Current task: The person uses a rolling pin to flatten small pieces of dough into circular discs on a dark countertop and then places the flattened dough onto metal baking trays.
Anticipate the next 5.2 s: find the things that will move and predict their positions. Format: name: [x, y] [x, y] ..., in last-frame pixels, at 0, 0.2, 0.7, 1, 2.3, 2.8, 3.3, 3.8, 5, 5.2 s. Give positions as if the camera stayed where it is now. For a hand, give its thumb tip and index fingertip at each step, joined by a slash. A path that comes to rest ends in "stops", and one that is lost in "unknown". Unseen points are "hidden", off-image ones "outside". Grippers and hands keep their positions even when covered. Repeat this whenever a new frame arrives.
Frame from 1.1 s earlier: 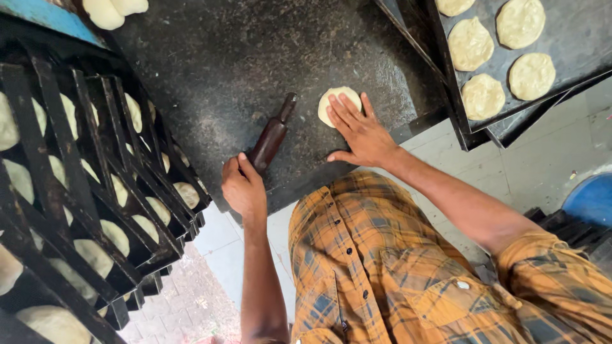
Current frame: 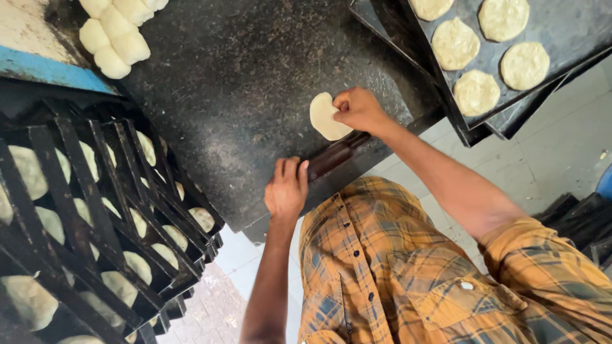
dark wooden rolling pin: [328, 159] [317, 166] [309, 170] [292, 159] [252, 183] [253, 170] [244, 172] [247, 183] [286, 153] [318, 129]
flattened dough disc: [328, 117] [333, 114] [525, 98] outside hidden [541, 52] stops
pale dough piece: hidden hidden hidden hidden [119, 67] [343, 117] [309, 111] [218, 91] [322, 125] [315, 119]
left hand: [304, 162]/[297, 159] [292, 170]/[288, 169] [285, 171]/[284, 174] [274, 164]/[274, 170] [228, 192]/[232, 195] [228, 182]/[231, 185] [222, 192]/[226, 196] [224, 198]/[228, 201] [259, 160]/[261, 164] [284, 120]/[283, 124]
right hand: [336, 117]/[338, 110] [332, 115]/[333, 102] [506, 107]/[519, 72] [582, 69]/[588, 48] [122, 68]/[116, 35] [350, 111]/[347, 98] [323, 115]/[304, 104] [232, 88]/[210, 84] [338, 154]/[336, 120] [344, 106]/[348, 103]

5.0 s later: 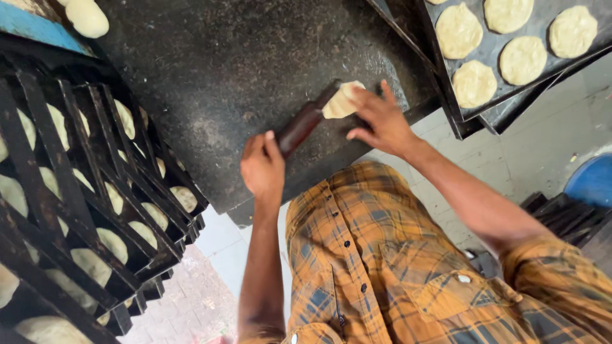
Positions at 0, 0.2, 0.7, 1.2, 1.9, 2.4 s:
dark wooden rolling pin: [298, 129] [335, 106] [343, 124] [324, 146] [297, 144] [285, 148]
pale dough piece: [342, 100] [337, 93] [337, 93] [348, 95] outside outside
left hand: [270, 135]/[270, 140] [300, 93]/[297, 98] [322, 129]/[312, 126] [299, 145]/[295, 142] [276, 143]/[274, 145] [262, 156]/[260, 159]
right hand: [354, 134]/[354, 97] [365, 83]/[368, 81] [357, 98]/[362, 89] [347, 92]/[348, 71] outside outside

